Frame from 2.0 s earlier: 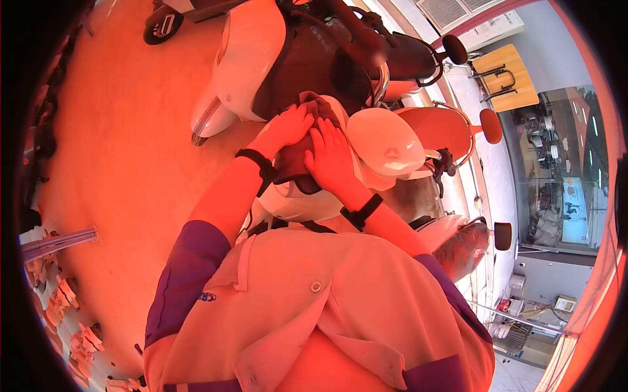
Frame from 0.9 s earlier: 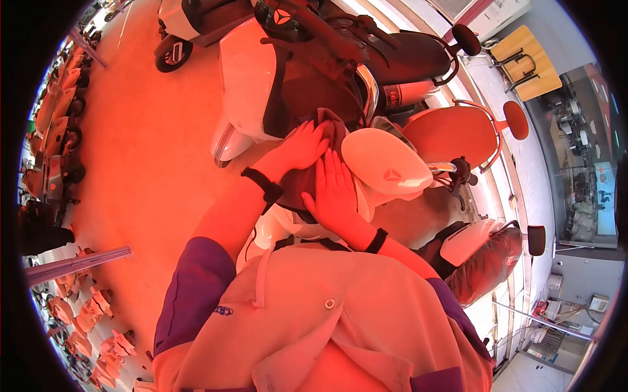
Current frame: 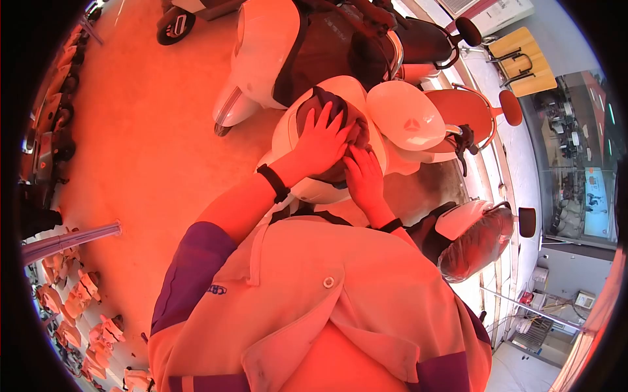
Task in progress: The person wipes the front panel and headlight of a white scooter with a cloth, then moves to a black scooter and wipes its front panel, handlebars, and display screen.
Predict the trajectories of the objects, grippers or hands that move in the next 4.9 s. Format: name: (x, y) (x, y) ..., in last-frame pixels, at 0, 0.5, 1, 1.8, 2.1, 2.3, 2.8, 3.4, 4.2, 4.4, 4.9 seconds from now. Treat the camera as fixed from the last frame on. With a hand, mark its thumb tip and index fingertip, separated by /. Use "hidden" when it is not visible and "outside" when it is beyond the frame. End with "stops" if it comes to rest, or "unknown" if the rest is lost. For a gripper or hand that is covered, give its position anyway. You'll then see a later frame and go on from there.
dark purple cloth: (332, 135) (330, 129) (342, 128) (335, 125) (325, 111) (316, 111) (318, 117) (317, 107) (332, 119) (333, 114) (323, 107)
left hand: (344, 145)/(354, 122) (327, 119)/(325, 100) (348, 126)/(351, 102) (348, 122)/(358, 103) (342, 91)/(351, 80) (320, 88)/(331, 82) (327, 119)/(341, 103) (317, 89)/(325, 86) (346, 112)/(351, 94) (345, 96)/(347, 82) (326, 85)/(330, 80)
right hand: (349, 169)/(347, 155) (342, 139)/(340, 128) (355, 148)/(353, 136) (351, 149)/(349, 138) (337, 120)/(339, 103) (317, 108)/(322, 91) (324, 145)/(327, 128) (319, 96)/(323, 89) (339, 135)/(345, 121) (337, 127)/(343, 110) (327, 109)/(331, 93)

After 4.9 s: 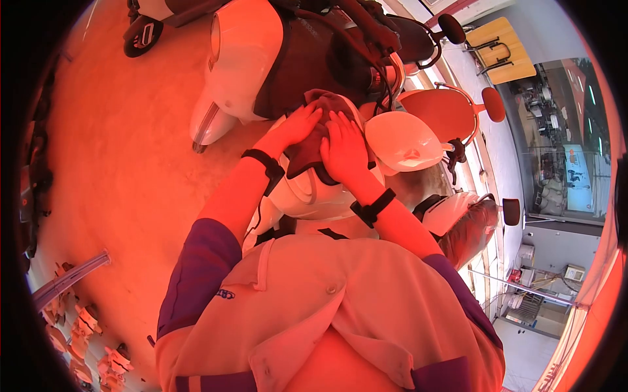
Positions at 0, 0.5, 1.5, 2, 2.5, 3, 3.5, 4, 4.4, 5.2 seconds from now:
dark purple cloth: (319, 135) (323, 153) (347, 181) (320, 175) (199, 102) (163, 45) (243, 20) (248, 12) (242, 10) (231, 6)
left hand: (320, 110)/(321, 101) (321, 135)/(313, 119) (349, 184)/(354, 161) (303, 182)/(307, 170) (156, 128)/(164, 122) (127, 42)/(134, 35) (241, 17)/outside (250, 8)/outside outside outside
right hand: (325, 140)/(328, 123) (330, 164)/(334, 152) (354, 203)/(354, 195) (328, 182)/(330, 170) (251, 107)/(244, 95) (223, 47)/(213, 37) (232, 32)/(248, 13) (242, 30)/(253, 9) (234, 12)/outside (226, 10)/outside

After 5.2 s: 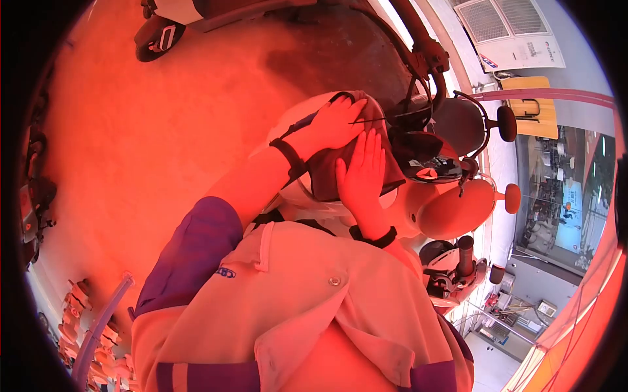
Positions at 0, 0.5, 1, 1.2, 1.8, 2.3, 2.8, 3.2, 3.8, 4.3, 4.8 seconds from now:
dark purple cloth: (345, 149) (323, 153) (358, 194) (417, 187) (400, 174) (417, 194) (428, 175) (398, 199) (367, 167) (352, 155) (359, 161)
left hand: (361, 124)/(362, 101) (303, 127)/(310, 118) (356, 189)/(375, 180) (416, 192)/(442, 193) (388, 172)/(406, 164) (420, 188)/(431, 177) (438, 191)/(448, 189) (411, 205)/(413, 202) (358, 155)/(371, 133) (333, 130)/(336, 111) (362, 157)/(372, 129)
right hand: (341, 162)/(365, 133) (309, 150)/(315, 127) (363, 204)/(364, 193) (409, 199)/(423, 189) (398, 188)/(412, 173) (416, 202)/(429, 191) (422, 188)/(437, 183) (404, 207)/(411, 198) (356, 184)/(376, 162) (343, 165)/(358, 141) (358, 172)/(374, 154)

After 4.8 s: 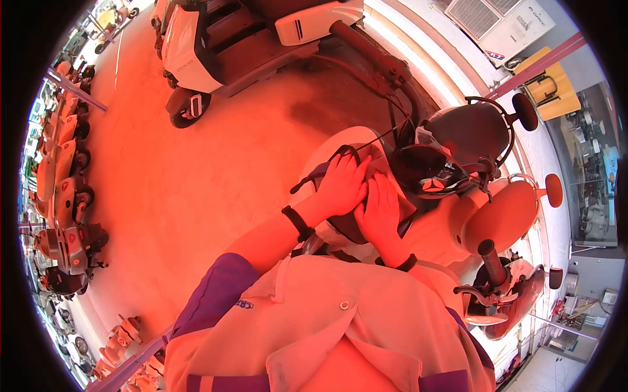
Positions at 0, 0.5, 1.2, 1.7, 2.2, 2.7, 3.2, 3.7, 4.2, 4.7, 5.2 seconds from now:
dark purple cloth: (361, 188) (349, 188) (350, 181) (339, 177) (369, 201) (374, 209) (401, 229) (400, 220) (384, 208) (375, 207) (360, 187)
left hand: (365, 184)/(367, 156) (343, 166)/(341, 147) (361, 168)/(364, 143) (331, 153)/(328, 142) (364, 199)/(367, 170) (359, 209)/(371, 189) (400, 236)/(420, 228) (386, 217)/(404, 205) (358, 200)/(374, 186) (371, 221)/(381, 198) (341, 170)/(340, 149)
right hand: (362, 199)/(371, 178) (344, 183)/(346, 162) (353, 196)/(365, 166) (333, 169)/(337, 146) (374, 218)/(378, 199) (379, 218)/(389, 203) (419, 236)/(424, 225) (416, 219)/(414, 203) (381, 212)/(388, 191) (371, 232)/(379, 212) (346, 195)/(354, 171)

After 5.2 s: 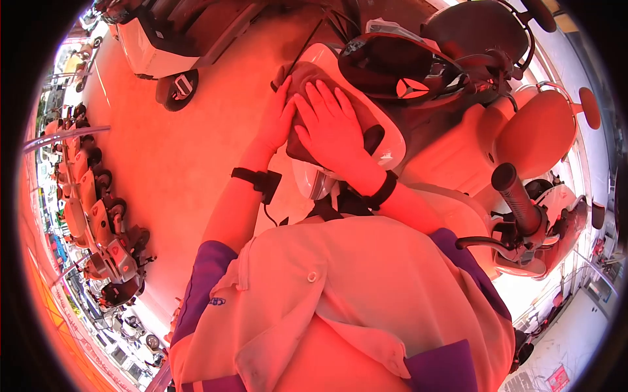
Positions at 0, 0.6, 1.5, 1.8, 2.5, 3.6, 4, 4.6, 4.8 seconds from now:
dark purple cloth: (322, 113) (329, 108) (309, 104) (339, 128) (368, 148) (357, 155) (365, 169) (318, 168) (285, 140)
left hand: (296, 99)/(292, 76) (324, 112)/(325, 79) (311, 101)/(315, 79) (340, 132)/(347, 102) (375, 173)/(397, 167) (350, 182)/(368, 183) (357, 188)/(372, 188) (306, 185)/(321, 190) (285, 164)/(298, 167)
right hand: (301, 127)/(299, 97) (324, 141)/(322, 108) (299, 120)/(304, 97) (338, 136)/(352, 121) (375, 165)/(394, 166) (362, 171)/(380, 175) (365, 171)/(378, 180) (327, 168)/(336, 168) (300, 157)/(310, 154)

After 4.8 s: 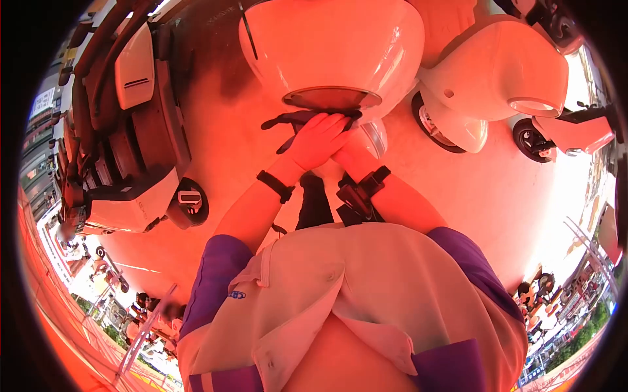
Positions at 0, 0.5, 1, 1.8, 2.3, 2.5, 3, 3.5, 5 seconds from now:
dark purple cloth: (312, 122) (256, 127) (261, 118) (253, 114) (127, 222) (119, 246) (62, 226) (67, 208) (67, 228)
left hand: (337, 140)/(351, 128) (245, 125)/(235, 114) (293, 118)/(283, 105) (268, 121)/(265, 112) (117, 238)/(115, 232) (112, 263)/(108, 258) (68, 242)/(64, 250) (67, 209)/(71, 222) (66, 233)/(68, 239)
right hand: (341, 122)/(345, 111) (275, 137)/(261, 117) (264, 131)/(252, 130) (250, 109)/(241, 110) (140, 207)/(131, 193) (124, 237)/(116, 219) (58, 209)/(51, 212) (68, 201)/(62, 202) (65, 225)/(63, 224)

